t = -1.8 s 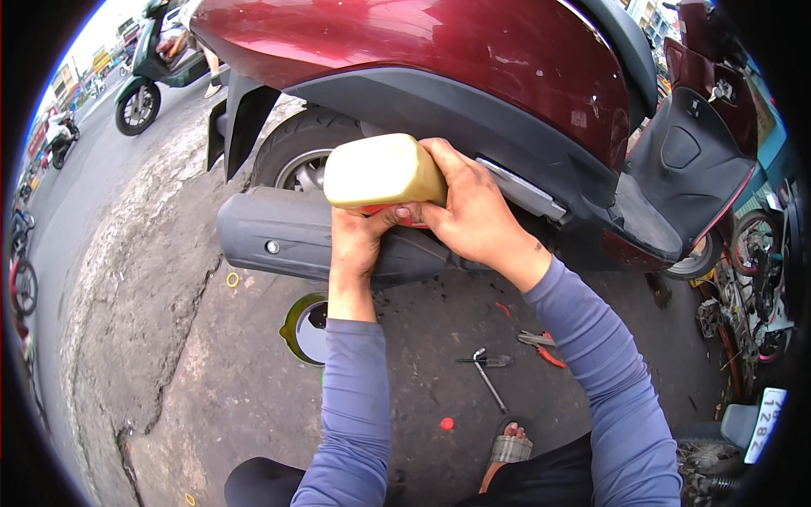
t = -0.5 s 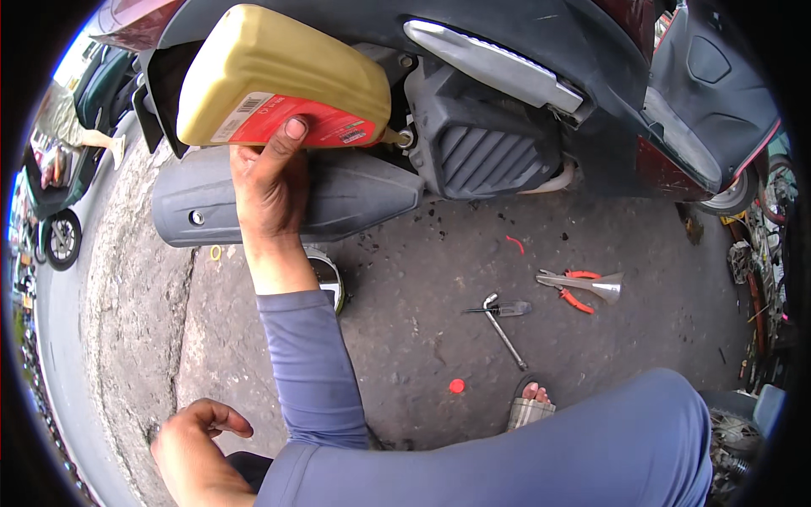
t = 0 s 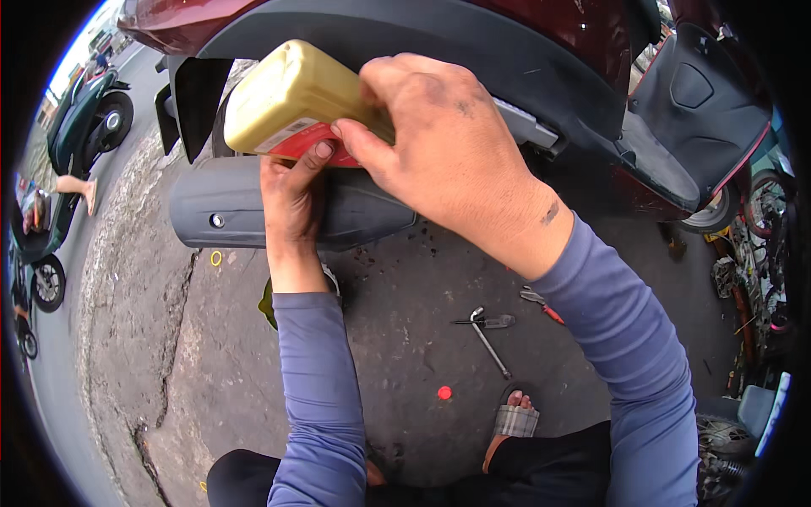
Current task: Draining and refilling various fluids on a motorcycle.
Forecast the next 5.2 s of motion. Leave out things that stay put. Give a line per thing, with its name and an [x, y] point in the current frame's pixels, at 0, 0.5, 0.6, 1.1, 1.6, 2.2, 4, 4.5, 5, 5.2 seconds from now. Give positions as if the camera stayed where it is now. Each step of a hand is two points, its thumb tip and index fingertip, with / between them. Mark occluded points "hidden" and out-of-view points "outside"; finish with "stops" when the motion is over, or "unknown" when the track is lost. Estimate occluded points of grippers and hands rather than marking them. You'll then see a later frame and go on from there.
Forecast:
yellow oil bottle with red label: [304, 108] [306, 109] [311, 108] [318, 108] [313, 109] [311, 108] [318, 111] [320, 108] stops
left hand: [325, 144]/[315, 114] [326, 149]/[314, 117] [334, 151]/[317, 114] [341, 149]/[328, 118] [336, 149]/[327, 115] [333, 152]/[314, 113] [345, 160]/[315, 112] stops
right hand: [345, 138]/[364, 96] [353, 136]/[357, 61] [360, 140]/[360, 63] [365, 148]/[369, 69] [361, 148]/[364, 68] [359, 147]/[364, 69] [367, 147]/[374, 71] [370, 144]/[377, 69] stops

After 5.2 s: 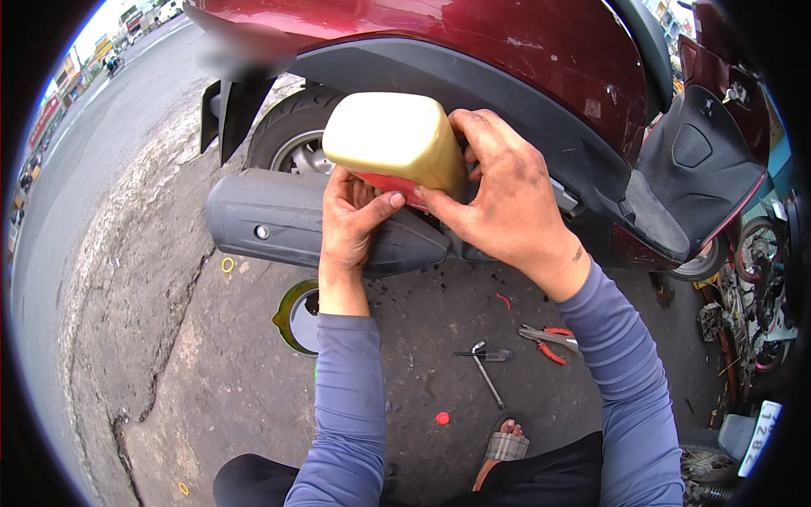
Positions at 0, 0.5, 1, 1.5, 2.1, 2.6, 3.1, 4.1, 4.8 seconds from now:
left hand: [402, 196]/[377, 146] [402, 197]/[376, 145] [404, 198]/[376, 147] [378, 195]/[369, 141] [361, 190]/[357, 131] [362, 192]/[354, 129] [364, 191]/[357, 130] [350, 192]/[356, 132] [387, 187]/[371, 146]

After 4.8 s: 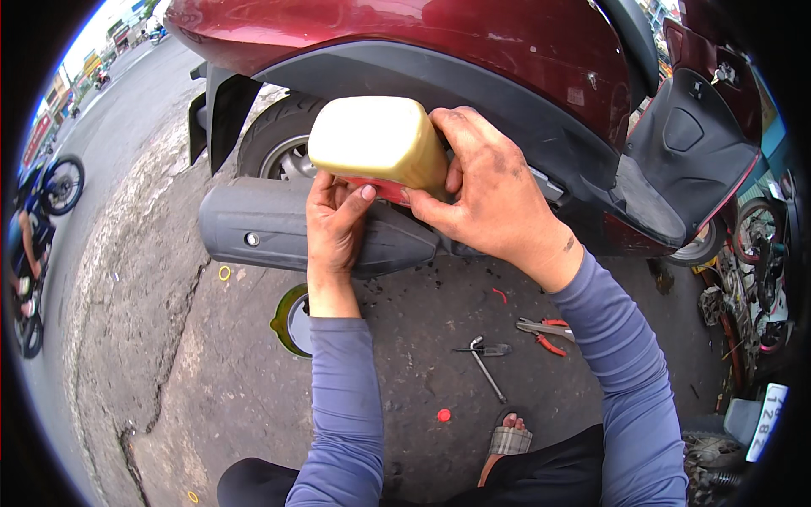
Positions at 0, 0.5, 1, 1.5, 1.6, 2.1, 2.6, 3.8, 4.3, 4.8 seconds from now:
yellow oil bottle with red label: [378, 147] [391, 165] [421, 242] [447, 320] [450, 336] [410, 403] [420, 400] stops
black oil dipstick cap: [488, 350] [488, 350] [488, 350] [488, 350] [488, 350] [488, 350] [468, 329] hidden hidden hidden
clear plastic funnel: [559, 331] [559, 331] [559, 331] [559, 331] [559, 331] [559, 331] [559, 331] [559, 331] [559, 331] [531, 378]
left hand: [370, 188]/[353, 149] [385, 211]/[361, 164] [323, 214]/[354, 182] [419, 281]/[430, 271] [428, 311]/[429, 286] [410, 399]/[407, 374] [412, 357]/[407, 351] [407, 192]/[405, 184] [416, 205]/[419, 198] [399, 190]/[414, 186]
right hand: [421, 192]/[437, 124] [443, 217]/[450, 149] [479, 262]/[471, 187] [500, 337]/[483, 328] [511, 351]/[500, 343] [498, 362]/[495, 342] [475, 350]/[469, 336] [497, 309]/[488, 323] [497, 401]/[511, 396] [539, 427]/[534, 427]

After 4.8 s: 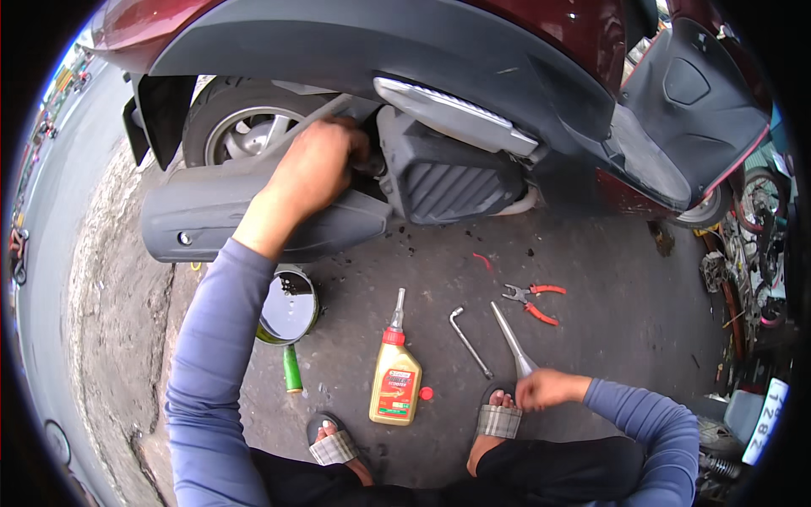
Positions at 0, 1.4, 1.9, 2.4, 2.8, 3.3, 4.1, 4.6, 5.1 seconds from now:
clear plastic funnel: [518, 354] [500, 344] [479, 352] [486, 341] [484, 352] stops
red-handled pliers: [533, 300] [533, 300] [533, 300] [533, 300] [534, 300] [533, 303] [493, 309] [376, 319] [311, 238]
left hand: [343, 157]/[359, 149] [351, 139]/[330, 148] [341, 145]/[336, 144] [341, 168]/[321, 156] [353, 168]/[350, 146] [356, 158]/[353, 144] [360, 165]/[347, 145] [373, 157]/[341, 146] [323, 155]/[320, 152]
right hand: [527, 407]/[522, 407] [506, 361]/[508, 343] [476, 372]/[480, 362] [485, 347]/[487, 325] [540, 323]/[544, 292] [541, 319]/[544, 309] [502, 316]/[502, 314] [447, 276]/[432, 291] [385, 201]/[376, 232]

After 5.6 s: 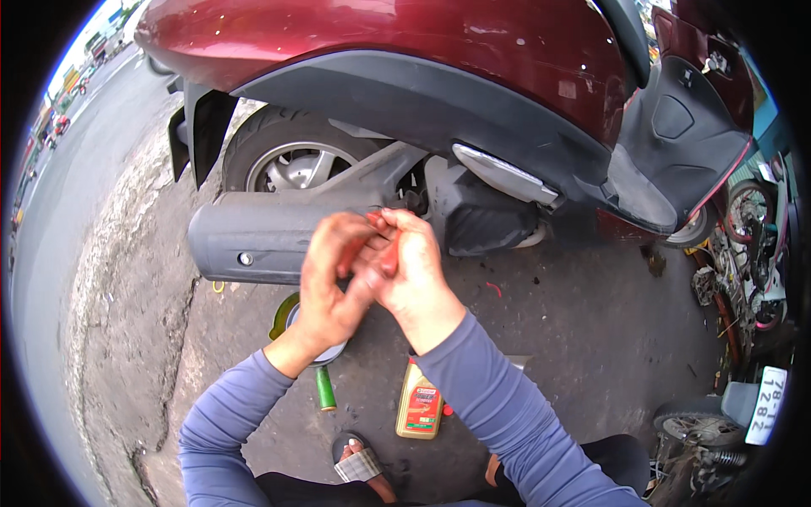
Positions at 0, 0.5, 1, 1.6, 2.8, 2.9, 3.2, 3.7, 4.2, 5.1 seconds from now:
yellow oil bottle with red label: [419, 401] [419, 401] [419, 401] [419, 401] [419, 401] [419, 401] [419, 401] [419, 401] [419, 401] [441, 413]
red-handled pliers: [387, 251] [356, 199] [345, 190] [485, 330] [520, 333] [521, 333] [524, 342] [524, 372] [483, 365] [437, 361]
L-shaped metal socket wrench: [490, 361] [490, 361] [490, 361] [490, 361] [481, 367] [483, 366] [480, 363] [506, 351] [486, 342] [447, 341]
left hand: [381, 266]/[374, 230] [379, 207]/[327, 148] [361, 207]/[335, 134] [379, 376]/[364, 375] [481, 360]/[465, 364] [480, 360]/[464, 363] [478, 364]/[475, 369] [488, 375]/[482, 360] [495, 395]/[494, 378] [444, 377]/[443, 359]
right hand: [385, 211]/[380, 219] [371, 181]/[355, 183] [363, 181]/[343, 173] [488, 354]/[486, 340] [508, 343]/[514, 341] [507, 346]/[513, 343] [508, 355]/[513, 351] [517, 366]/[514, 358] [501, 355]/[498, 345] [473, 342]/[474, 347]

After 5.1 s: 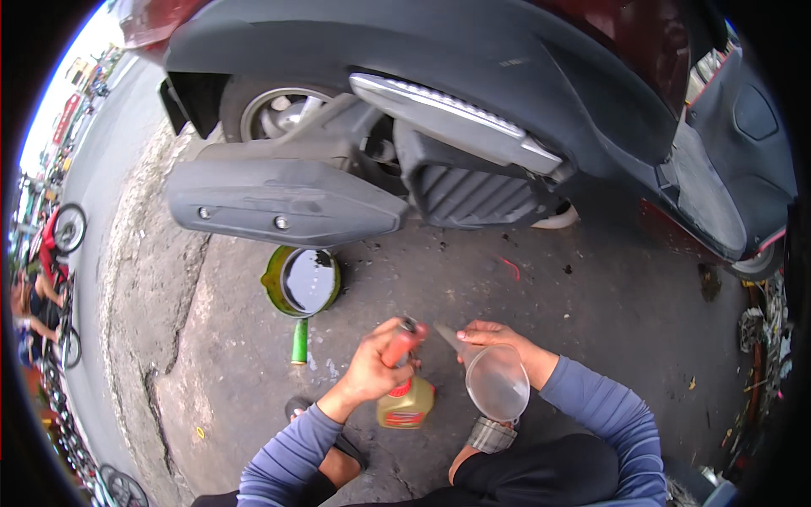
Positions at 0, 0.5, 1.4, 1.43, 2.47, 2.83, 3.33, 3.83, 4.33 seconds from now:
yellow oil bottle with red label: [405, 399] [286, 432] [247, 395] [248, 403] hidden hidden hidden hidden hidden
clear plastic funnel: [492, 375] [311, 321] [103, 310] [100, 311] hidden hidden hidden hidden hidden
red-handled pliers: [400, 346] [244, 377] [149, 361] [148, 363] hidden hidden hidden hidden hidden
L-shaped metal socket wrench: [407, 330] [222, 361] [84, 359] [79, 362] hidden hidden hidden hidden hidden
green oil drain pan with handle: [303, 279] [303, 279] [370, 309] [386, 319] hidden hidden hidden hidden hidden
left hand: [413, 363]/[416, 344] [274, 398]/[252, 366] [178, 358]/[143, 323] [177, 362]/[141, 330] unknown
right hand: [463, 331]/[466, 336] [321, 334]/[331, 351] [377, 378]/[384, 387] [387, 390]/[395, 400] unknown

